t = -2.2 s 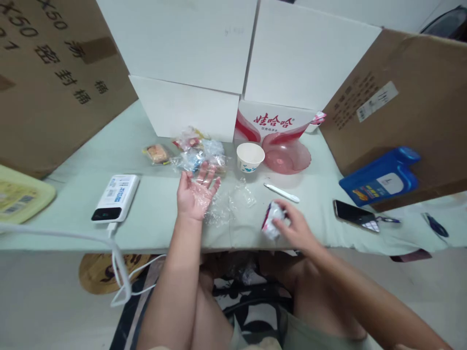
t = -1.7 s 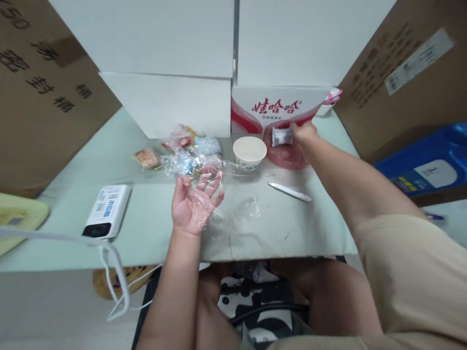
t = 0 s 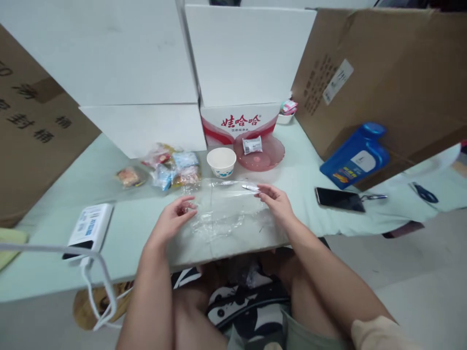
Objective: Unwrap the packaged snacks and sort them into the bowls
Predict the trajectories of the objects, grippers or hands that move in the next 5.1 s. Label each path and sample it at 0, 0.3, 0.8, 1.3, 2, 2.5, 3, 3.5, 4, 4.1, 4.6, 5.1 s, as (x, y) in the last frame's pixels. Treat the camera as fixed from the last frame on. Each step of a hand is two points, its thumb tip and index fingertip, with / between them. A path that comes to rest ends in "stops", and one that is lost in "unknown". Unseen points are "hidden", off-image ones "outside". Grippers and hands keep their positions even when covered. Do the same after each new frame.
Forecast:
clear plastic wrap: (226, 206) (226, 209) (221, 212) (227, 221) (222, 215) (227, 215) (236, 214) (238, 219) (235, 226) (233, 230) (237, 230) (236, 215)
left hand: (201, 208)/(196, 196) (195, 204)/(194, 204) (191, 188)/(185, 192) (193, 199)/(188, 202) (199, 192)/(201, 189) (223, 207)/(215, 185) (225, 202)/(216, 184) (228, 211)/(227, 198) (223, 213)/(226, 210) (224, 211)/(226, 208) (231, 215)/(224, 192) (227, 207)/(220, 193)
right hand: (259, 192)/(257, 186) (260, 195)/(260, 184) (253, 204)/(255, 189) (257, 209)/(259, 195) (228, 219)/(233, 218) (240, 202)/(243, 195) (246, 201)/(260, 174) (245, 206)/(248, 185) (244, 209)/(242, 208) (243, 212)/(241, 213) (246, 202)/(245, 196) (244, 204)/(248, 202)

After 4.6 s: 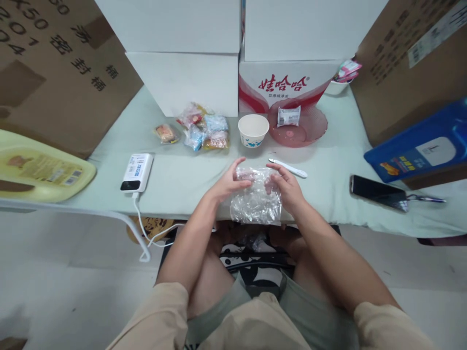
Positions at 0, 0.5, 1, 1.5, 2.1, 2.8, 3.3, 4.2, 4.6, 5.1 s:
clear plastic wrap: (255, 197) (256, 184) (258, 172) (255, 183) (252, 175) (265, 179) (246, 126) hidden hidden hidden
yellow snack packet: (215, 142) (215, 142) (215, 142) (215, 142) (215, 142) (215, 142) (215, 142) (219, 146) (230, 151) (243, 170)
clear plastic wrap: (217, 140) (217, 140) (217, 140) (217, 140) (217, 140) (217, 140) (217, 140) (219, 144) (232, 150) (246, 168)
left hand: (253, 182)/(247, 162) (250, 174)/(243, 162) (250, 171)/(242, 156) (246, 182)/(246, 172) (243, 175)/(240, 159) (263, 177)/(265, 178) (237, 162)/(238, 166) (221, 160)/(222, 167) (212, 158)/(213, 160) (234, 157)/(246, 162)
right hand: (270, 173)/(268, 168) (267, 175)/(270, 174) (268, 173)/(266, 170) (272, 175)/(268, 170) (265, 179)/(271, 164) (263, 178)/(272, 170) (249, 132)/(248, 127) (223, 153)/(216, 142) (233, 161)/(229, 149) (253, 186)/(249, 171)

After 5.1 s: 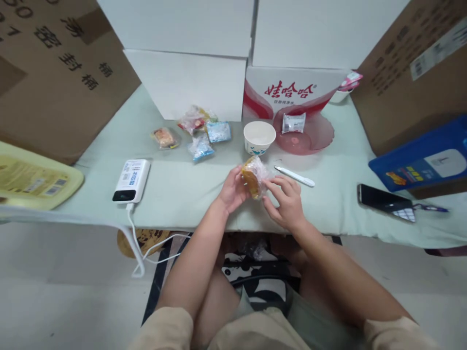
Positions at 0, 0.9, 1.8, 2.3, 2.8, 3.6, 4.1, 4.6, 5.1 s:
white snack packet: (293, 122) (293, 122) (293, 122) (293, 122) (293, 122) (293, 122) (293, 122) (293, 122) (284, 120)
yellow snack packet: (252, 178) (247, 170) (259, 177) (253, 175) (268, 183) (275, 184) (330, 133) (300, 123) (289, 130)
red snack packet: hidden hidden hidden hidden hidden (257, 184) (313, 139) (307, 139) (303, 140)
clear plastic wrap: (256, 176) (250, 170) (261, 177) (253, 188) (264, 193) (233, 172) (231, 184) (237, 178) (232, 180)
white utility knife: (295, 176) (285, 176) (289, 178) stops
left hand: (245, 165)/(255, 169) (259, 179)/(242, 158) (259, 171)/(241, 158) (257, 168)/(240, 158) (263, 172)/(256, 173) (222, 151)/(235, 151) (199, 154)/(200, 157) (213, 156)/(211, 160) (216, 157)/(211, 162)
right hand: (264, 195)/(259, 179) (293, 181)/(283, 183) (282, 191)/(283, 172) (280, 213)/(266, 215) (271, 185)/(271, 177) (284, 175)/(264, 178) (312, 140)/(317, 128) (300, 130)/(304, 122) (294, 130)/(286, 126)

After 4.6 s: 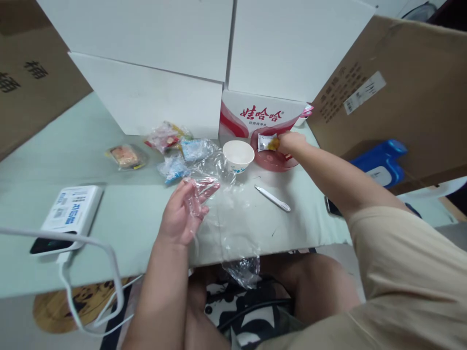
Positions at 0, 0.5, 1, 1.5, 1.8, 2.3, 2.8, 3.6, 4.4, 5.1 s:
yellow snack packet: (274, 144) (266, 150) (260, 154) stops
clear plastic wrap: (223, 204) (218, 207) (218, 202) (212, 220) (241, 218) (261, 239) (284, 254) (272, 239) (259, 223) (262, 232)
left hand: (196, 182)/(193, 186) (200, 184)/(193, 189) (202, 181)/(200, 185) (163, 189)/(191, 188) (207, 197)/(203, 196) (229, 230)/(218, 223) (251, 263)/(248, 243) (249, 219)/(242, 212) (254, 177)/(245, 169) (263, 227)/(238, 197)
right hand: (276, 151)/(278, 143) (271, 151)/(263, 147) (278, 141)/(273, 131) (239, 208)/(236, 191) (275, 194)/(277, 178) (297, 234)/(285, 215) (319, 248)/(313, 238) (308, 215)/(307, 210) (277, 229)/(276, 218) (283, 222)/(282, 196)

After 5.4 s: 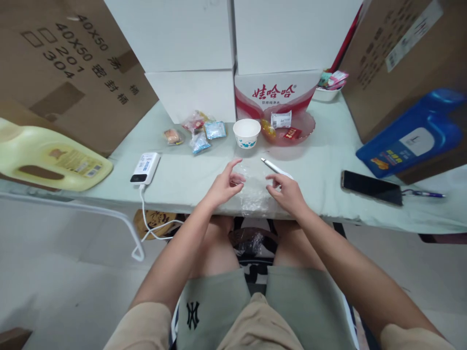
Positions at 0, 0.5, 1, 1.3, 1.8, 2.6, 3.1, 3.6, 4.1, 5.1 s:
clear plastic wrap: (255, 189) (260, 178) (254, 187) (253, 189) (260, 194) (266, 176) (242, 117) hidden hidden hidden
left hand: (246, 185)/(241, 161) (252, 176)/(244, 162) (249, 182)/(244, 178) (248, 180)/(249, 181) (250, 183)/(245, 187) (270, 182)/(267, 172) (240, 121)/(242, 118) (248, 140)/(249, 141) (250, 131)/(251, 127) (210, 118)/(217, 120)
right hand: (268, 186)/(266, 180) (276, 173)/(272, 164) (262, 186)/(265, 179) (263, 184)/(267, 186) (277, 185)/(277, 187) (270, 179)/(266, 179) (273, 189)/(269, 195) stops

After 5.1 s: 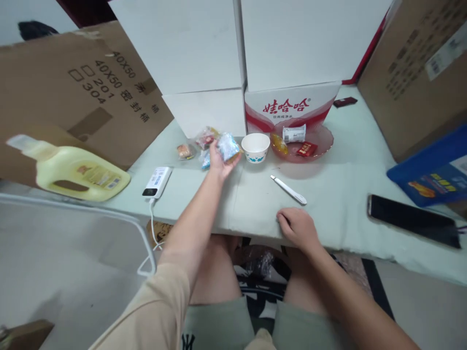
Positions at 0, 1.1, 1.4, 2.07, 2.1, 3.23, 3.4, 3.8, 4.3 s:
white utility knife: (289, 190) (289, 190) (289, 190) (289, 187) (288, 188) (302, 199) (291, 195) (299, 203) (299, 203)
plastic-wrapped pale blue snack: (228, 147) (276, 205) (274, 197) (251, 189) (251, 188) (246, 185) (246, 188) (249, 192) (245, 190)
left hand: (217, 136)/(226, 137) (277, 203)/(277, 185) (276, 204)/(264, 181) (254, 194)/(249, 178) (254, 195)/(250, 178) (251, 193)/(249, 184) (247, 188)/(247, 188) (233, 172)/(233, 174) (223, 163)/(225, 167)
right hand: (280, 215)/(277, 220) (281, 207)/(288, 190) (280, 205)/(288, 190) (294, 195)/(294, 191) (294, 195)/(294, 192) (307, 209)/(309, 199) (287, 205)/(286, 195) (262, 194)/(258, 182) (269, 207)/(268, 210)

